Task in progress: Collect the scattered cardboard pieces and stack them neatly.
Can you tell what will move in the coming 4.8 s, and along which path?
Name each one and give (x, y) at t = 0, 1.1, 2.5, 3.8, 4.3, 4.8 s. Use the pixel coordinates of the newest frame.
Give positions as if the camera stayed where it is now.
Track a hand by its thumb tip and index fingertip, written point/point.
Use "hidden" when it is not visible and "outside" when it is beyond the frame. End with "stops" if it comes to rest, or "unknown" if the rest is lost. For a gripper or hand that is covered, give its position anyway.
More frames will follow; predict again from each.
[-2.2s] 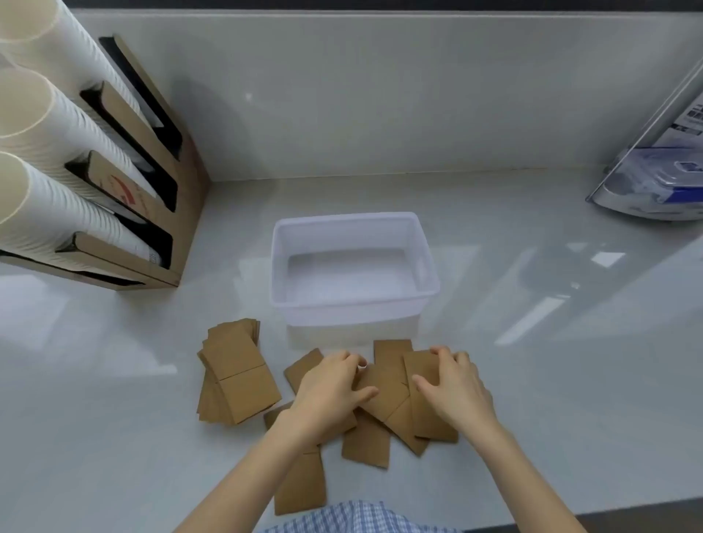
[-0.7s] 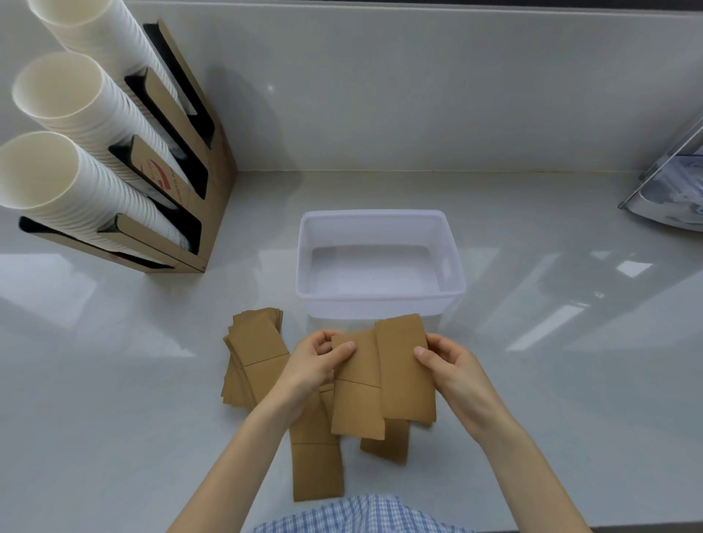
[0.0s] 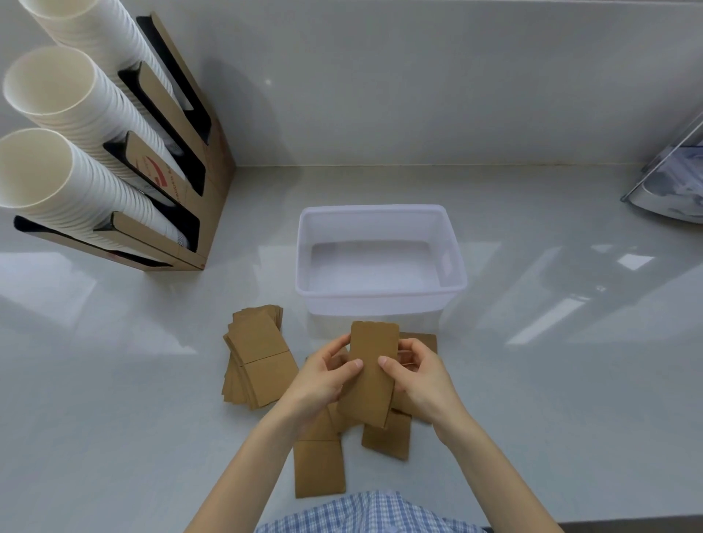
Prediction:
brown cardboard sleeve: (370, 373) (350, 373) hidden hidden hidden hidden
brown cardboard sleeve: (418, 376) (408, 377) (351, 372) hidden hidden hidden
brown cardboard sleeve: (388, 432) (388, 432) (388, 432) (366, 374) (344, 366) (291, 351)
brown cardboard sleeve: (341, 416) (341, 416) (341, 416) (341, 416) (341, 416) (329, 386)
left hand: (364, 356)/(363, 328) (345, 353)/(342, 332) (337, 361)/(349, 337) (346, 362)/(362, 343) (337, 348)/(341, 329) (286, 337)/(290, 315)
right hand: (379, 353)/(382, 342) (417, 366)/(421, 340) (383, 364)/(391, 348) (385, 338)/(387, 321) (380, 329)/(380, 322) (331, 385)/(356, 347)

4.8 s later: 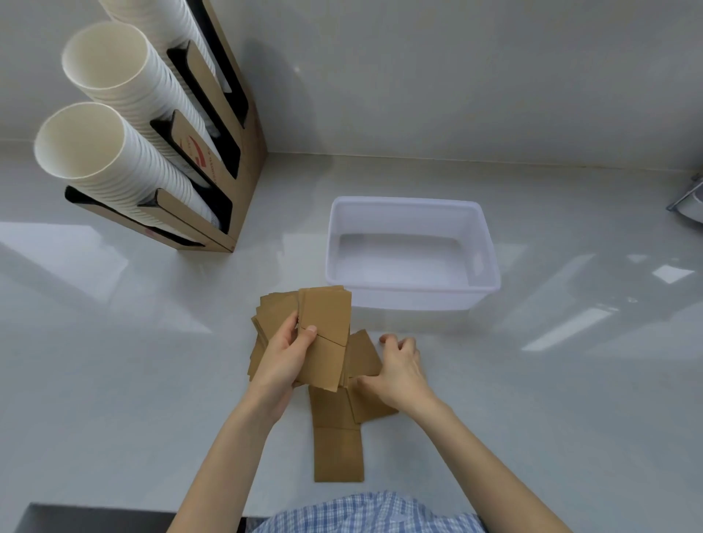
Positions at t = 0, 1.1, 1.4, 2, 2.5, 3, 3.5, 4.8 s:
brown cardboard sleeve: (367, 375) (378, 327) (344, 341) (306, 335) (285, 334) (295, 335) (334, 345) hidden
brown cardboard sleeve: (336, 432) (336, 432) (336, 432) (336, 432) (334, 427) (352, 405) (381, 352) (356, 346)
left hand: (315, 323)/(319, 303) (312, 326)/(316, 306) (319, 327)/(326, 310) (301, 321)/(302, 302) (281, 321)/(281, 299) (290, 322)/(288, 300) (335, 330)/(342, 311) (354, 333)/(354, 306)
right hand: (354, 375)/(379, 339) (389, 317)/(376, 314) (354, 330)/(355, 318) (351, 337)/(353, 329) (334, 403)/(348, 362) (370, 368)/(367, 352) (397, 312)/(397, 294) (369, 319)/(368, 318)

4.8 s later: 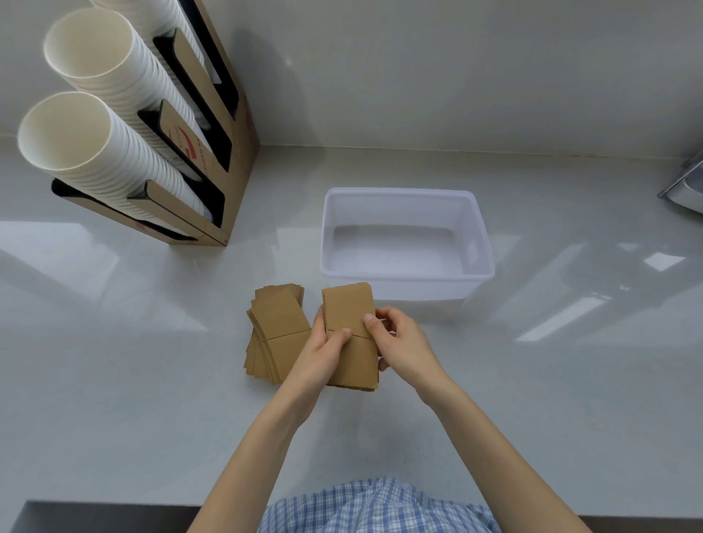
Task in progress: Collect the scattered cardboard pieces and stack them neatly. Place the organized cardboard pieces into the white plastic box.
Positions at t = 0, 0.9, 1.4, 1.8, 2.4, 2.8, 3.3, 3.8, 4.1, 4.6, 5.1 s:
stack of brown cardboard pieces: (277, 333) (274, 330) (273, 329) (277, 332) (281, 339) (289, 338) (314, 343) (357, 341) (377, 344) (358, 349) (366, 345)
left hand: (350, 323)/(349, 296) (261, 318)/(239, 312) (274, 316)/(268, 311) (276, 317)/(275, 321) (281, 328)/(290, 340) (297, 327)/(288, 326) (329, 343)/(299, 312) (350, 372)/(347, 309) (370, 366)/(373, 310) (338, 387)/(324, 304) (369, 377)/(338, 301)
right hand: (365, 310)/(363, 309) (298, 314)/(306, 309) (282, 321)/(303, 312) (282, 320)/(309, 312) (283, 326)/(310, 318) (294, 337)/(311, 321) (326, 346)/(336, 308) (351, 370)/(372, 276) (366, 373)/(383, 302) (373, 376)/(383, 325) (374, 375)/(379, 317)

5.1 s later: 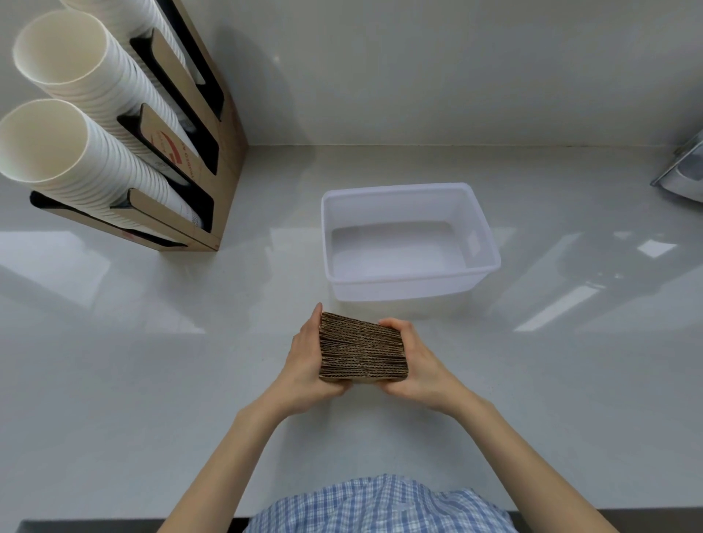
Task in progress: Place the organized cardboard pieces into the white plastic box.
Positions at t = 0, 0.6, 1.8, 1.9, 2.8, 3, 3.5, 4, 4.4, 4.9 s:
white plastic box: (408, 242) (408, 242) (408, 242) (408, 242) (408, 242) (408, 242) (408, 242) (405, 243) (398, 253) (402, 250)
stack of brown cardboard pieces: (361, 348) (361, 352) (368, 346) (369, 347) (380, 311) (385, 305) (421, 273) (426, 259) (423, 232) (362, 240)
left hand: (366, 381)/(333, 303) (371, 378)/(350, 331) (368, 376)/(343, 317) (365, 375)/(343, 328) (380, 343)/(353, 304) (389, 332)/(361, 300) (339, 271)/(343, 266) (334, 262)/(321, 241) (316, 267)/(310, 243) (310, 247)/(310, 240)
right hand: (371, 378)/(375, 319) (393, 327)/(380, 316) (382, 372)/(398, 311) (381, 374)/(395, 313) (384, 321)/(390, 283) (377, 316)/(367, 293) (415, 271)/(406, 254) (423, 258)/(411, 244) (418, 227)/(409, 215) (355, 233)/(360, 233)

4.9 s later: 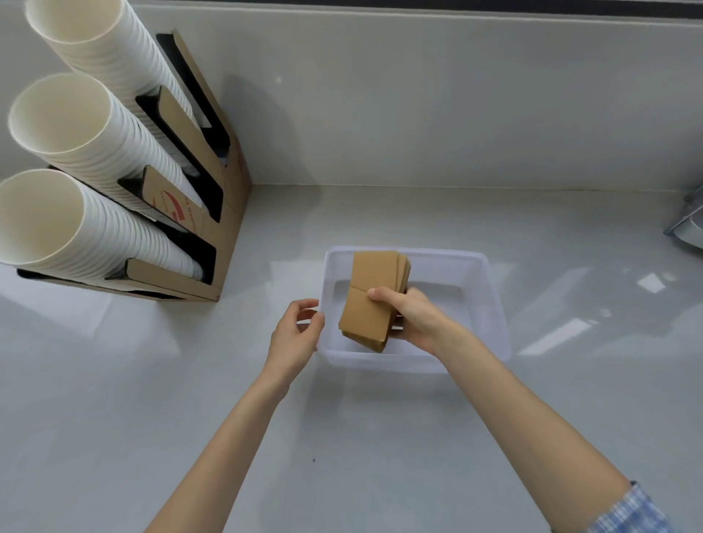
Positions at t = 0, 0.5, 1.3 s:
stack of brown cardboard pieces: (373, 300) (349, 307) (348, 311)
right hand: (367, 294)/(371, 292) (340, 299)/(347, 297) (346, 283)/(354, 294)

